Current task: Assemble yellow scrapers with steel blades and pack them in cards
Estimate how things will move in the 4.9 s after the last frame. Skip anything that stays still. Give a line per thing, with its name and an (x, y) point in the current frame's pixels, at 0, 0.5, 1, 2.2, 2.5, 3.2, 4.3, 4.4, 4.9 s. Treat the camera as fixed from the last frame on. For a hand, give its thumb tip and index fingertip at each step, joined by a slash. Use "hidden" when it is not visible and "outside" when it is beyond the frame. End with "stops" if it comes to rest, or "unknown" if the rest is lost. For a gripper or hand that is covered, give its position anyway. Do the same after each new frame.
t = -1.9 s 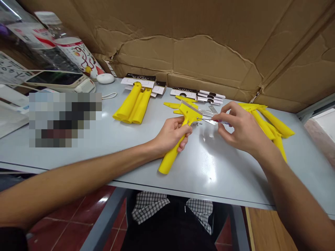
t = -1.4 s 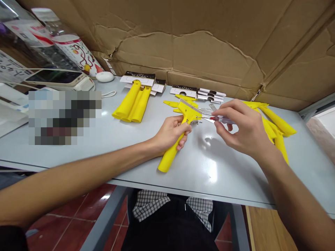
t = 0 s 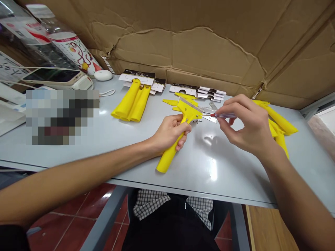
right hand: (221, 118)/(216, 117) (218, 119)/(220, 115) (220, 119)/(223, 114) (220, 121)/(222, 117) (219, 114)/(224, 117) (221, 114)/(225, 115) (218, 117)/(221, 114) stops

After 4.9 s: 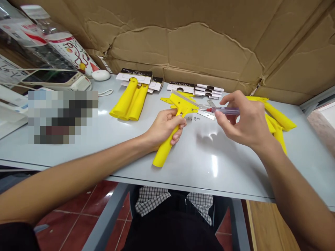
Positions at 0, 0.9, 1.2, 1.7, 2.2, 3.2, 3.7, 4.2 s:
right hand: (217, 112)/(219, 110) (219, 111)/(216, 113) (217, 110)/(217, 105) (221, 113)/(213, 113) (219, 111)/(214, 113) (213, 112)/(215, 108) (211, 113)/(216, 109) (215, 112)/(217, 105)

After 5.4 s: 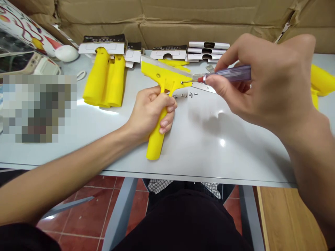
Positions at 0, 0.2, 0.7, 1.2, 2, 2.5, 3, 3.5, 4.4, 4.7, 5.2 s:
clear purple-handled screwdriver: (222, 76) (223, 75) (223, 75) (223, 74) (223, 75) (223, 77) (222, 82) (217, 86) (220, 86) stops
left hand: (179, 102)/(165, 106) (179, 102)/(166, 106) (181, 102)/(167, 106) (179, 103)/(167, 107) (182, 103)/(167, 107) (180, 104)/(168, 107) (183, 105)/(170, 105) (177, 108)/(191, 92) (171, 109)/(177, 105) (169, 109)/(182, 104) (170, 109)/(197, 90)
right hand: (209, 78)/(217, 69) (210, 80)/(216, 65) (216, 81)/(218, 66) (215, 82)/(218, 69) (217, 82)/(217, 69) (210, 78)/(219, 73) (215, 81)/(215, 82) (211, 88)/(211, 86) (212, 86)/(209, 81) stops

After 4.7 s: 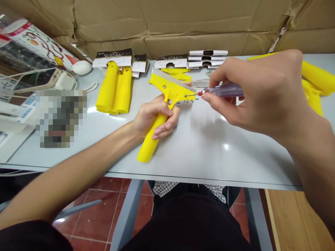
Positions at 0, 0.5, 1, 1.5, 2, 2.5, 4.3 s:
yellow scraper with steel blade: (163, 116) (163, 116) (163, 117) (162, 119) (162, 120) (162, 119) (175, 113)
left hand: (172, 114)/(183, 109) (173, 114)/(198, 96) (171, 118)/(196, 98) (171, 117)/(193, 105) (173, 119)/(196, 98) (174, 119)/(198, 95) (181, 90)/(178, 88)
right hand: (208, 92)/(207, 86) (209, 93)/(208, 86) (210, 92)/(208, 86) (210, 93)/(210, 88) (215, 98)/(209, 89) (212, 93)/(210, 88) (224, 94)/(228, 93)

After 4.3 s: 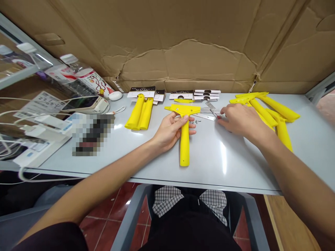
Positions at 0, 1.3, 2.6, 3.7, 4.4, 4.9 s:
yellow scraper with steel blade: (185, 131) (193, 134) (196, 133) (199, 132) (196, 131) (195, 133)
clear purple-handled screwdriver: (218, 116) (204, 123) stops
left hand: (190, 116)/(188, 114) (192, 113)/(190, 122) (120, 130)/(119, 128) (177, 124)/(179, 127) (174, 111)/(172, 111) (186, 108)/(185, 103)
right hand: (219, 118)/(222, 118) (188, 134)/(195, 136) (192, 133)/(200, 133) (194, 130)/(201, 131) (193, 134)/(197, 131) (194, 135)/(197, 132)

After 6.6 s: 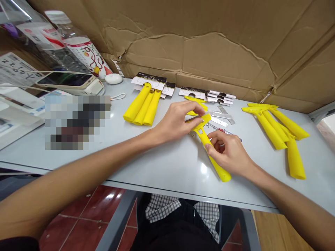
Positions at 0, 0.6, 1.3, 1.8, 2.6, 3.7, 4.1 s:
yellow scraper with steel blade: (208, 144) (210, 139) (209, 132) (197, 107) (195, 109) (205, 148) (203, 146)
left hand: (201, 118)/(204, 117) (199, 116)/(201, 113) (218, 136)/(220, 117) (194, 115)/(208, 99) (193, 120)/(204, 112) (216, 138)/(214, 130) (215, 137)/(213, 129)
right hand: (208, 147)/(207, 144) (206, 138)/(209, 136) (206, 140)/(216, 134) (224, 126)/(221, 126) (216, 127)/(210, 129) (227, 123)/(225, 124) (224, 127)/(219, 131)

